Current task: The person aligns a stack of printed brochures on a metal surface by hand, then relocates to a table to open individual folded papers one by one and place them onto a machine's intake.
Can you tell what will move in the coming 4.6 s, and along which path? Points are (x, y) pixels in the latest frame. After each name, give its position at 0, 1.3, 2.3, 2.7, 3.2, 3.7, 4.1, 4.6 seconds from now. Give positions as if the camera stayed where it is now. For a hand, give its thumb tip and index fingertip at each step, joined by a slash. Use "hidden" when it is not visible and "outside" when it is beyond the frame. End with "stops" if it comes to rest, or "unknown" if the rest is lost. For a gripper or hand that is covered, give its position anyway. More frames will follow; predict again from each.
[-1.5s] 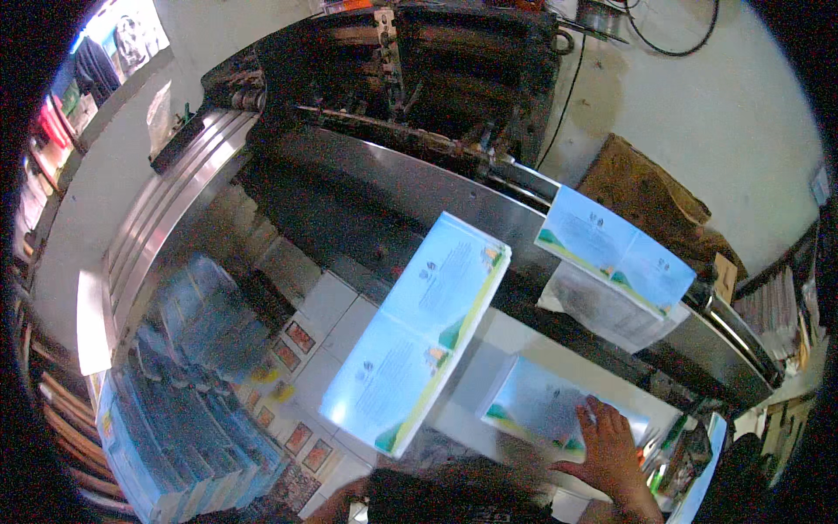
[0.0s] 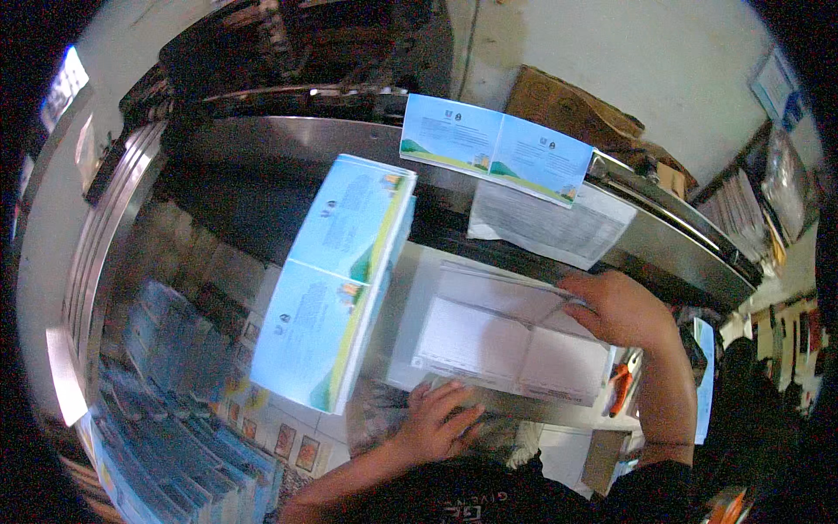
light blue folded brochure: (508, 304) (323, 111) stops
light blue folded brochure: hidden (526, 338) (568, 86) (553, 181) (536, 187) (519, 135) (552, 130) (313, 116)
left hand: (476, 429)/(480, 407) (454, 366)/(418, 310) (457, 363)/(425, 312) (458, 359)/(426, 309) (458, 363)/(423, 315) (453, 362)/(422, 315) (447, 421)/(429, 376) outside
right hand: (569, 320)/(560, 294) (531, 392)/(523, 354) (594, 131)/(572, 100) (576, 119)/(576, 82) (535, 209)/(516, 169) (582, 162)/(562, 136) (575, 148)/(554, 116) (528, 379)/(531, 330)

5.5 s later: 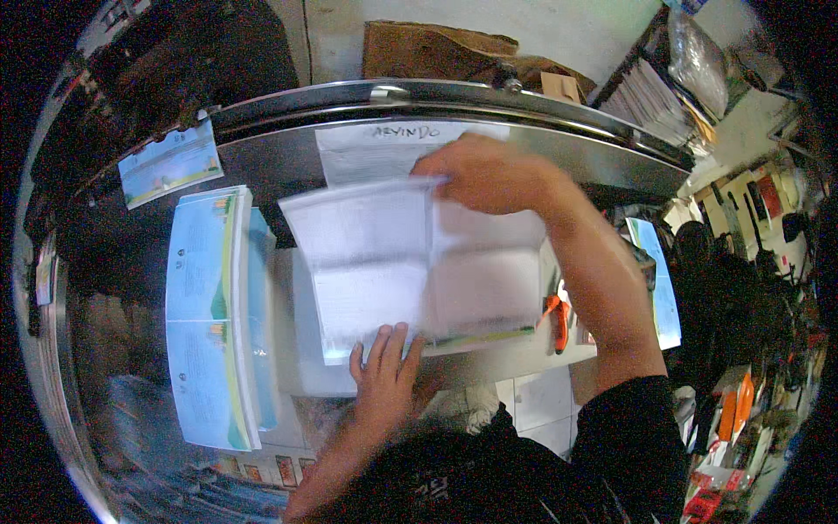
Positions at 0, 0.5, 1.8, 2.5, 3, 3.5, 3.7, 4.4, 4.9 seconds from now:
light blue folded brochure: (422, 249) (362, 123) (362, 123) hidden hidden hidden hidden hidden hidden
light blue folded brochure: hidden hidden (425, 314) (427, 256) (371, 115) (309, 123) stops
light blue folded brochure: hidden hidden hidden hidden (433, 310) (416, 313) (388, 323) (119, 229) (119, 229)
light blue folded brochure: hidden hidden hidden hidden hidden hidden hidden (415, 307) (392, 317)
left hand: (434, 382)/(416, 342) (374, 369)/(332, 336) (375, 364)/(311, 319) (362, 351)/(311, 315) (370, 356)/(313, 315) (366, 364)/(317, 311) (374, 363)/(325, 315) (376, 349)/(332, 309) (361, 360)/(322, 312)
right hand: (441, 184)/(421, 169) (406, 230)/(392, 204) (416, 250)/(401, 218) (446, 212)/(430, 199) (396, 156)/(384, 144) (472, 355)/(448, 329) (490, 305)/(474, 290) (433, 190)/(420, 167) (472, 352)/(458, 322)

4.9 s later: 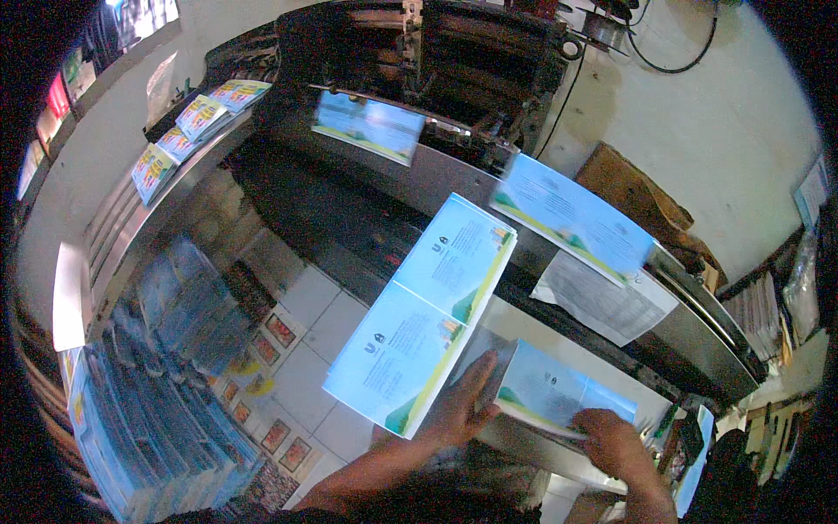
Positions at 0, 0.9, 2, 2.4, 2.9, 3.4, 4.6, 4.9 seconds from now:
light blue folded brochure: (566, 390) (434, 150) (434, 150) (434, 150) (434, 150) hidden hidden hidden
light blue folded brochure: hidden (562, 400) (619, 175) (613, 248) (613, 248) (613, 248) hidden hidden
light blue folded brochure: hidden hidden (558, 399) (558, 399) (560, 394) (652, 149) (443, 151) (443, 151)
light blue folded brochure: hidden hidden hidden hidden hidden (559, 403) (641, 212) (617, 237)
left hand: (500, 411)/(489, 357) (492, 412)/(485, 363) (493, 410)/(493, 366) (491, 406)/(491, 367) (490, 409)/(485, 364) (483, 410)/(493, 368) (484, 400)/(484, 359) (488, 401)/(488, 361)
right hand: (580, 444)/(582, 418) (605, 319)/(604, 296) (654, 225)/(644, 199) (601, 346)/(604, 326) (586, 435)/(581, 415) (676, 219)/(667, 194) (690, 246)/(688, 229) (624, 277)/(621, 257)

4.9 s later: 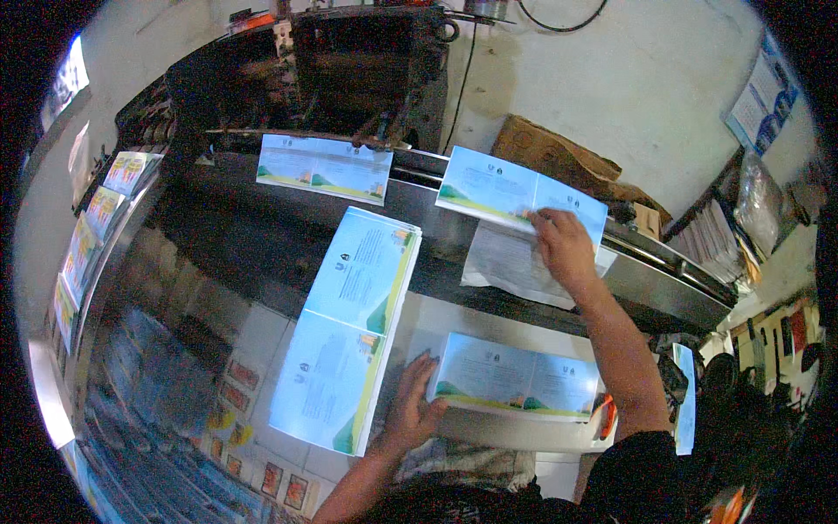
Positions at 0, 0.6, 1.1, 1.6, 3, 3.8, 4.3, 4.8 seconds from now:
light blue folded brochure: (521, 196) (289, 159) hidden hidden hidden hidden hidden hidden
light blue folded brochure: (517, 377) (503, 281) hidden hidden (387, 364) (379, 472) outside outside
left hand: (447, 399)/(433, 360) (423, 371)/(413, 333) (425, 412)/(406, 380) (447, 401)/(416, 368) (319, 488)/(320, 491) outside outside outside
right hand: (545, 234)/(535, 215) (503, 331)/(502, 289) (589, 324)/(591, 296) unknown

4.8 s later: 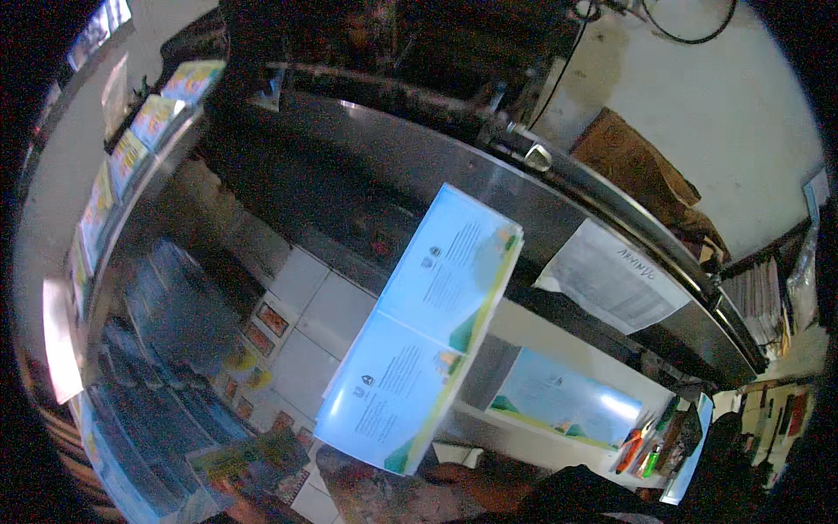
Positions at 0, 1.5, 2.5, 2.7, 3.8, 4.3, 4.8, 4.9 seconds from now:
light blue folded brochure: (246, 461) (533, 414) (543, 405) (543, 406) (613, 233) stops
left hand: (234, 484)/(218, 473) (491, 489)/(488, 459) (523, 479)/(532, 439) (516, 477)/(529, 439) (488, 406)/(483, 368) stops
right hand: (446, 443)/(436, 427) (589, 415)/(591, 390) (574, 378)/(577, 354) (577, 377)/(576, 354) (557, 458)/(559, 427) (568, 454)/(567, 422) (570, 452)/(567, 421) (574, 449)/(569, 422)

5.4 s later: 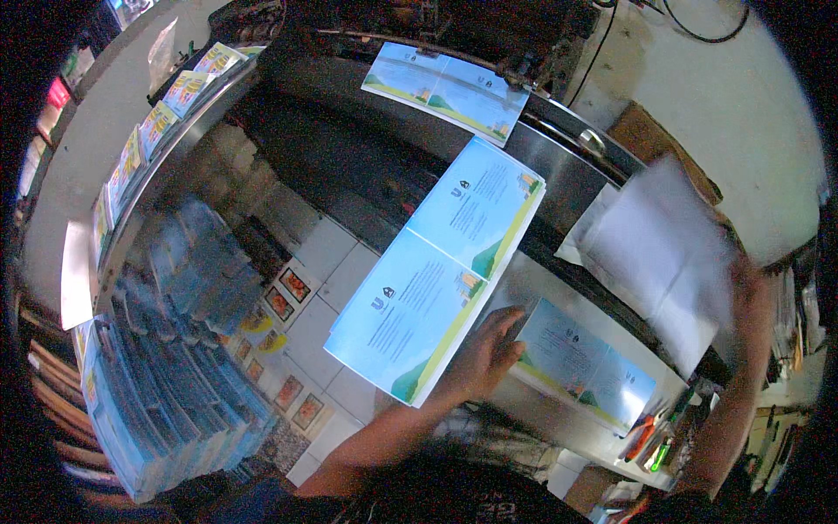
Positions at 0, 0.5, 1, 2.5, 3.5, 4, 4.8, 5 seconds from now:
light blue folded brochure: (659, 255) (636, 194) (636, 194) (636, 194) hidden hidden hidden hidden
light blue folded brochure: (585, 364) (585, 364) (592, 371) (445, 85) (445, 85) (445, 85) hidden hidden
light blue folded brochure: hidden hidden hidden (584, 366) (705, 198) (457, 91) stops
light blue folded brochure: hidden hidden hidden hidden (580, 365) (580, 365) (675, 220) (676, 154)
right hand: (733, 275)/(732, 254) (633, 293)/(631, 279) (571, 424)/(586, 375) (618, 306)/(622, 279) (765, 241)/(764, 224) (625, 315)/(629, 294) (735, 259)/(730, 240) (672, 199)/(668, 172)

